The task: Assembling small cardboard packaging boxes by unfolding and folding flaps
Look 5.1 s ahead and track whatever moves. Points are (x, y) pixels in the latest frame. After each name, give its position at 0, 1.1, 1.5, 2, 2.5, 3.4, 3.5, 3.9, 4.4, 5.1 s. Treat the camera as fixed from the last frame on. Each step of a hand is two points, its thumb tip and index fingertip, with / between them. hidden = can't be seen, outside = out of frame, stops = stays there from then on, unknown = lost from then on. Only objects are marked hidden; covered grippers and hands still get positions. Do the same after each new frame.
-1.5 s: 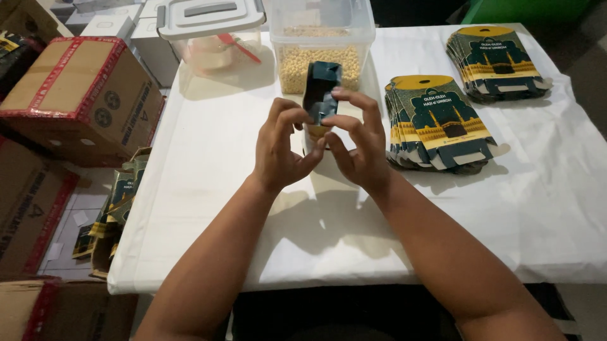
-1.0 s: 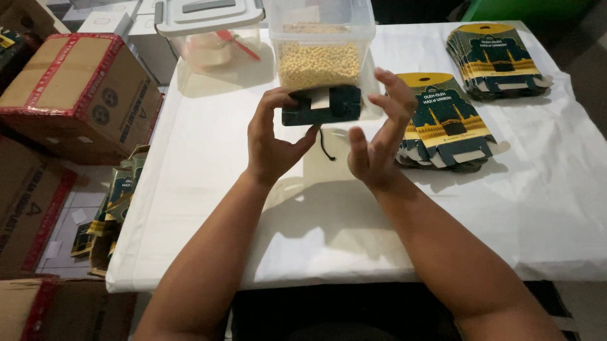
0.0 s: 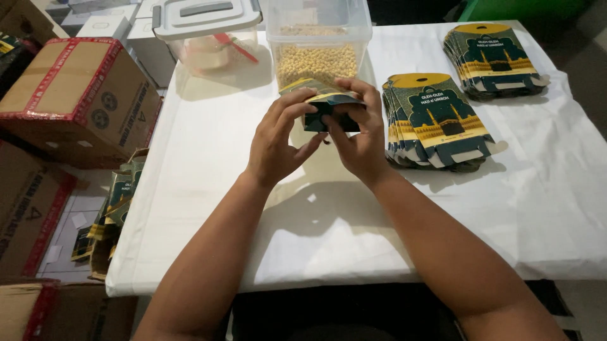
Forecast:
green and yellow cardboard gift box: (330, 110) (311, 113) (312, 113) (307, 109) (313, 100) (328, 129) (326, 129) (322, 127) stops
left hand: (326, 131)/(316, 108) (310, 125)/(314, 111) (312, 125)/(320, 110) (316, 125)/(309, 116) (292, 109)/(287, 90) (340, 165)/(322, 121) (337, 163)/(318, 123) (333, 159)/(315, 121) (332, 160)/(308, 120) (333, 160)/(310, 117)
right hand: (322, 117)/(333, 118) (325, 124)/(319, 106) (319, 118)/(328, 112) (312, 128)/(323, 92) (328, 115)/(338, 87) (354, 127)/(337, 111) (343, 125)/(336, 108) (321, 130)/(332, 100) (331, 124)/(334, 101) (328, 127)/(333, 97)

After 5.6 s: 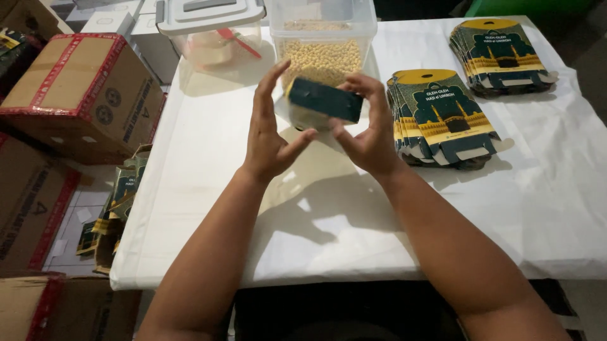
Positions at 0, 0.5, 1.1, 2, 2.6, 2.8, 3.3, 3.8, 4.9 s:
green and yellow cardboard gift box: (322, 102) (320, 120) (316, 115) (315, 107) (307, 106) (312, 109) (318, 116) (316, 116) (307, 117)
left hand: (316, 129)/(280, 67) (329, 151)/(308, 103) (313, 126)/(305, 95) (317, 121)/(264, 62) (309, 129)/(297, 73) (313, 135)/(309, 78) (317, 142)/(317, 83) (316, 142)/(314, 83) (276, 105)/(280, 78)
right hand: (332, 120)/(347, 82) (312, 147)/(336, 91) (322, 126)/(338, 88) (344, 99)/(357, 72) (370, 94)/(361, 68) (342, 105)/(358, 101) (334, 106)/(356, 122) (329, 105)/(344, 115) (329, 113)/(338, 94)

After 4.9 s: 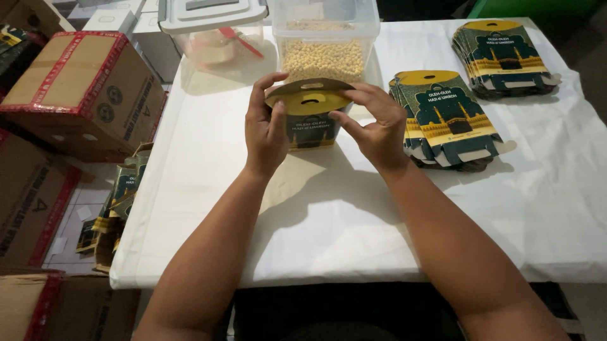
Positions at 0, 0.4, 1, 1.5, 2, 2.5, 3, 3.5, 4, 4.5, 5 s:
green and yellow cardboard gift box: (310, 116) (308, 115) (309, 120) (310, 120) (313, 122) (315, 119) (274, 119) (109, 165) (118, 191) stops
left hand: (278, 104)/(283, 77) (276, 104)/(282, 84) (293, 101)/(281, 111) (300, 103)/(287, 116) (288, 98)/(289, 115) (283, 96)/(301, 86) (261, 143)/(248, 111) (64, 176)/(59, 167) (178, 117)/(170, 100) (309, 126)/(307, 113) (313, 134)/(311, 118)
right hand: (332, 112)/(341, 93) (329, 111)/(340, 92) (330, 112)/(339, 105) (296, 134)/(302, 100) (345, 101)/(349, 104) (352, 105)/(338, 99) (304, 157)/(307, 139) (303, 162)/(303, 146) (308, 162)/(305, 144) (324, 140)/(322, 131) (418, 128)/(444, 105)

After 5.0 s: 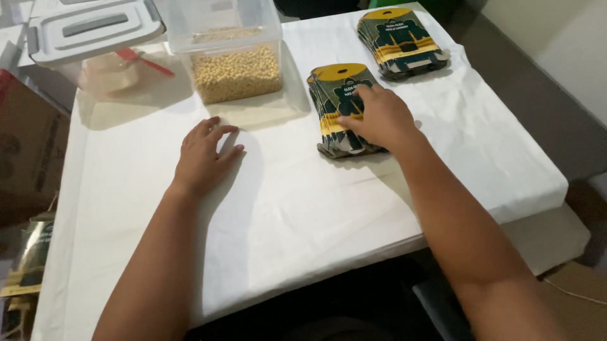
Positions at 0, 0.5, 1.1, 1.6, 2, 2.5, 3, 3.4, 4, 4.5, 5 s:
green and yellow cardboard gift box: (356, 104) (385, 21) (216, 99) (223, 104) (226, 105) (228, 117) (230, 119) (231, 120) (233, 120) (229, 118) (253, 105)
left hand: (241, 147)/(236, 132) (233, 136)/(231, 120) (193, 117)/(188, 102) (258, 161)/(200, 87) (250, 143)/(189, 94) (214, 138)/(214, 119) (230, 138)/(199, 92) (254, 159)/(237, 120) (243, 159)/(230, 134) (215, 154)/(156, 102) (244, 145)/(229, 114)
right hand: (338, 122)/(358, 96) (398, 37)/(405, 33) (275, 95)/(273, 71) (232, 173)/(210, 105) (243, 128)/(242, 96) (246, 123)/(234, 101) (258, 133)/(256, 109) (248, 151)/(248, 120) (234, 145)/(235, 140) (229, 172)/(251, 126) (265, 114)/(259, 103)

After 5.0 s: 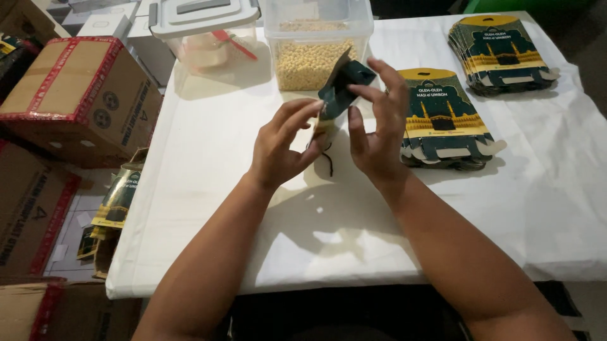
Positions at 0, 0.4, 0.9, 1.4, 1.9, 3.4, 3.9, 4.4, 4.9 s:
green and yellow cardboard gift box: (339, 97) (327, 107) (323, 104) (319, 102) (317, 99) (321, 117) (312, 118) (309, 117) (312, 95)
left hand: (322, 134)/(320, 102) (329, 149)/(326, 117) (325, 139)/(328, 124) (324, 137)/(322, 128) (305, 122)/(288, 100) (311, 126)/(315, 110) (307, 126)/(315, 118) (316, 126)/(313, 123) (293, 108)/(288, 97)
right hand: (356, 107)/(350, 95) (338, 128)/(336, 122) (339, 125)/(349, 124) (328, 132)/(329, 124) (341, 148)/(337, 110) (340, 113)/(325, 94) (328, 123)/(321, 95) (327, 117)/(321, 103) (341, 108)/(341, 81)

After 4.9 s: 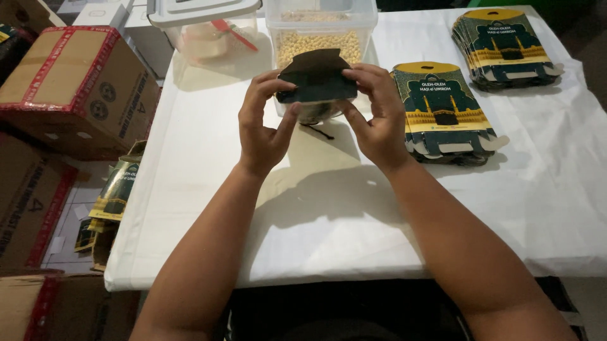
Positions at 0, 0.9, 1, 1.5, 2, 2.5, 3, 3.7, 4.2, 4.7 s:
green and yellow cardboard gift box: (316, 87) (319, 104) (322, 109) (329, 114) (327, 110) (323, 97) (321, 117) (324, 113) (310, 63) (315, 105)
left hand: (296, 100)/(291, 89) (330, 160)/(295, 73) (339, 146)/(317, 94) (330, 146)/(321, 113) (331, 141)/(316, 106) (314, 140)/(274, 65) (325, 150)/(306, 97) (326, 132)/(311, 94) (276, 90)/(257, 75) (330, 135)/(275, 59)
right hand: (344, 100)/(346, 73) (338, 148)/(332, 108) (345, 145)/(334, 106) (328, 123)/(346, 80) (335, 122)/(341, 78) (334, 117)/(352, 74) (323, 143)/(338, 79) (319, 132)/(346, 92) (346, 95)/(380, 58) (341, 102)/(336, 70)

